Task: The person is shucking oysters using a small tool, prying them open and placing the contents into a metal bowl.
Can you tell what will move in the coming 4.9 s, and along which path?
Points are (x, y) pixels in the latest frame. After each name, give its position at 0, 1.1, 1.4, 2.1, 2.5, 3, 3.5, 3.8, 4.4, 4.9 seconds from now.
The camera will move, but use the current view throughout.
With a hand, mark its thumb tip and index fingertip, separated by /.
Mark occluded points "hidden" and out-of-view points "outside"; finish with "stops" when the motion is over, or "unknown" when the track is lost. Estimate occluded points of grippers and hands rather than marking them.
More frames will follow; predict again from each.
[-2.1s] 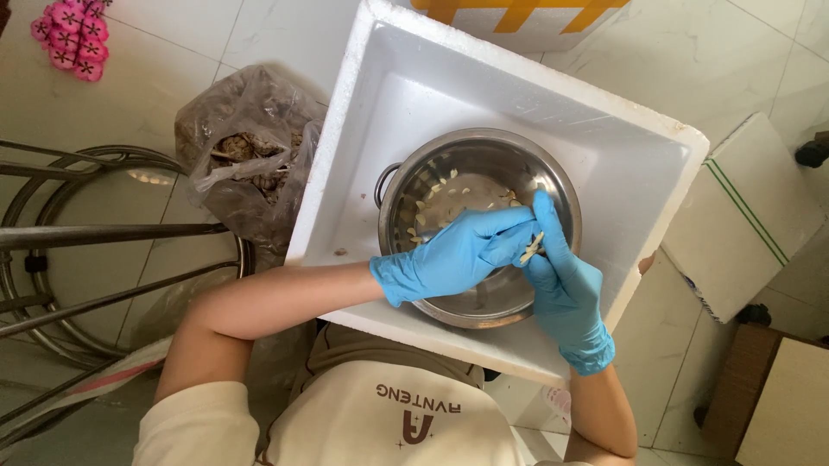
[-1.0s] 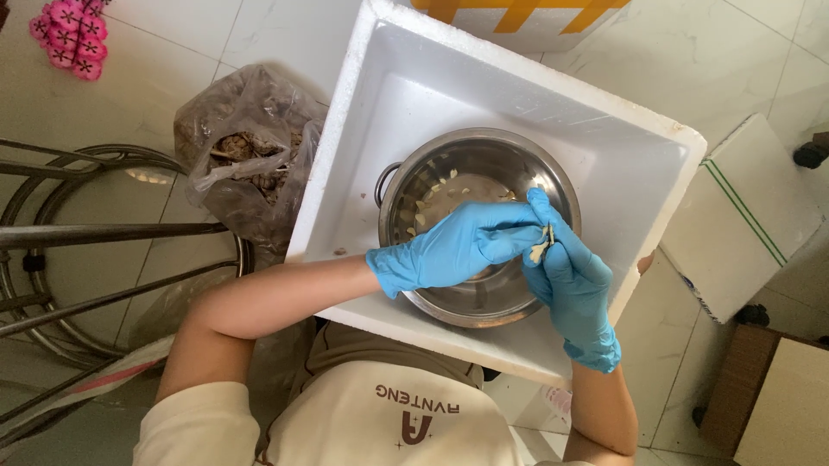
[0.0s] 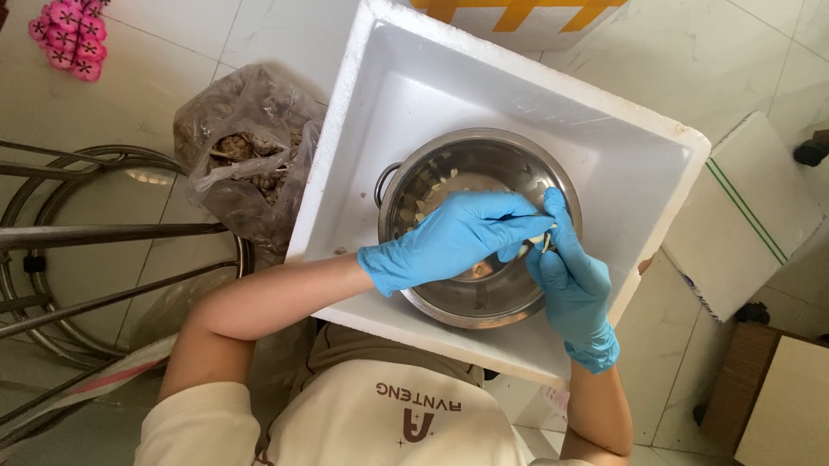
small metal shucking knife: (551, 242) (540, 237) (536, 238) (538, 248) (537, 249) (538, 257) (537, 257) (543, 254) (545, 236) (537, 242)
small oyster in its shell: (536, 237) (531, 229) (528, 232) (528, 239) (526, 244) (521, 247) (519, 250) (520, 248) (538, 226) (530, 227)
left hand: (544, 225)/(546, 229) (526, 235)/(524, 236) (519, 239)/(520, 240) (515, 242)/(534, 237) (524, 236)/(527, 246) (533, 244)/(538, 249) (518, 248)/(539, 238) (523, 250)/(535, 248) (534, 222)/(540, 213) (527, 213)/(538, 202)
right hand: (533, 255)/(557, 213) (531, 243)/(545, 205) (526, 248)/(539, 210) (526, 256)/(536, 216) (530, 255)/(542, 213) (537, 267)/(540, 234) (539, 267)/(541, 237) (538, 261)/(542, 227) (531, 247)/(553, 214) (523, 249)/(545, 207)

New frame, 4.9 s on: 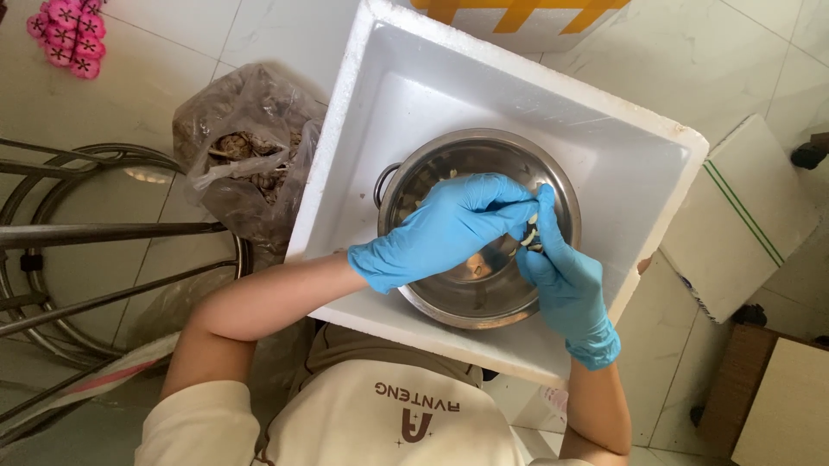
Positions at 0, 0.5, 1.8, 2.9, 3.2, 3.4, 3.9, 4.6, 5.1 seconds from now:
small metal shucking knife: (536, 243) (537, 237) (543, 235) (541, 232) stops
left hand: (527, 214)/(538, 203) (533, 221)/(542, 206) (535, 214)/(541, 196) (531, 214)/(541, 203) (527, 217)/(534, 190) (527, 217)/(535, 186) (522, 217)/(537, 184) (535, 220)/(537, 205) (531, 219)/(539, 206)
right hand: (522, 250)/(544, 208) (527, 244)/(545, 207) (535, 233)/(557, 199) (530, 239)/(549, 201) (530, 247)/(547, 205) (529, 246)/(544, 203) (542, 243)/(544, 201) (539, 244)/(543, 211) (528, 236)/(547, 202)

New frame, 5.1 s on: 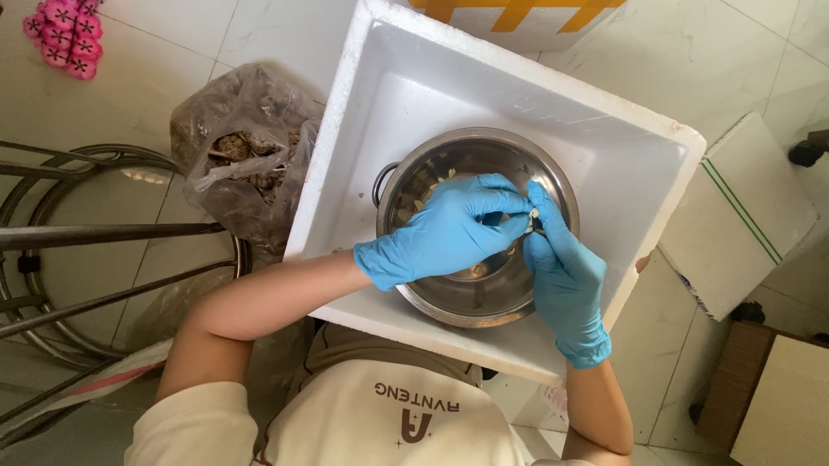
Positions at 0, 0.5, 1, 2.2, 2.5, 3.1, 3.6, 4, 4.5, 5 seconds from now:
small oyster in its shell: (528, 216) (528, 222) (525, 225) (525, 223) (524, 222) (528, 217) (525, 216) (486, 212) (518, 221) (521, 225)
left hand: (529, 218)/(537, 205) (526, 221)/(532, 213) (511, 231)/(520, 219) (528, 223)/(534, 207) (526, 226)/(532, 210) (537, 219)/(535, 198) (530, 216)/(528, 204) (519, 209)/(522, 200) (515, 225)/(514, 217) (523, 231)/(530, 216)
right hand: (526, 235)/(545, 201) (533, 242)/(545, 209) (530, 248)/(539, 218) (528, 243)/(538, 208) (529, 245)/(540, 210) (533, 243)/(548, 207) (530, 242)/(541, 206) (529, 247)/(542, 213) (523, 243)/(532, 208) (523, 239)/(532, 211)

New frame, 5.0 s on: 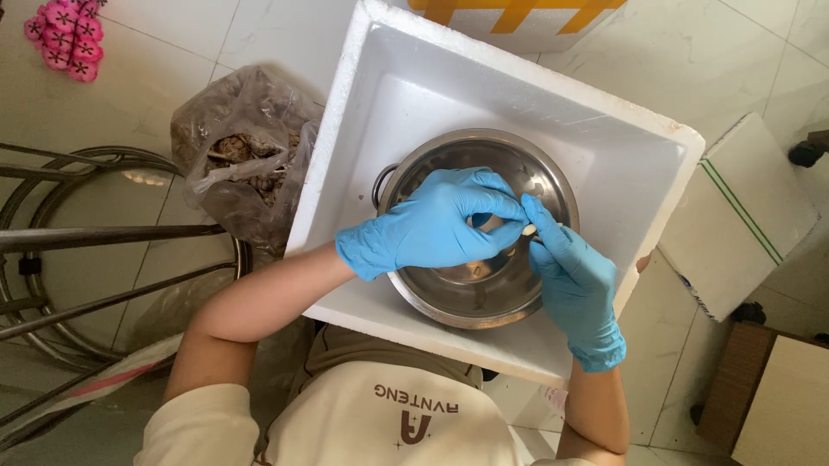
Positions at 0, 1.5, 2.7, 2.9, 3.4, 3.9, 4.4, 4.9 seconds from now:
left hand: (523, 232)/(530, 216) (525, 218)/(535, 204) (526, 220)/(534, 200) (528, 221)/(535, 197) (528, 223)/(537, 199) (511, 241)/(533, 211) (527, 238)/(533, 215) (523, 238)/(533, 219)
right hand: (523, 239)/(531, 211) (536, 242)/(551, 211) (531, 241)/(547, 206) (535, 240)/(551, 205) (529, 243)/(547, 204) (531, 248)/(544, 210) (533, 250)/(546, 216) (531, 252)/(541, 219)

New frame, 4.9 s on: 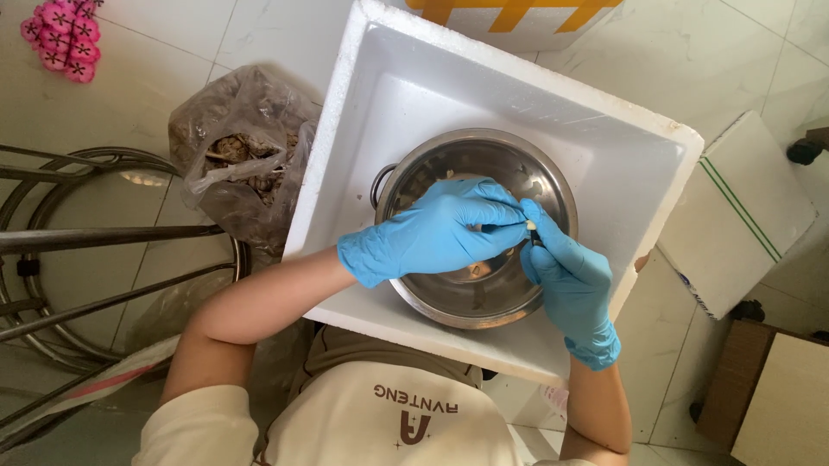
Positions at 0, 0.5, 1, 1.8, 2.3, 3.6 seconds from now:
small oyster in its shell: (525, 224) (514, 215) (517, 215) (527, 222) (530, 225) (510, 207)
left hand: (522, 238)/(532, 219) (517, 230)/(529, 211) (516, 233)/(530, 213) (526, 232)/(528, 216) (528, 211)/(522, 209) (516, 227)/(506, 228)
right hand: (530, 251)/(540, 218) (531, 244)/(539, 219) (528, 244)/(539, 215) (530, 250)/(545, 218) (529, 244)/(545, 214) (519, 214)/(531, 206)

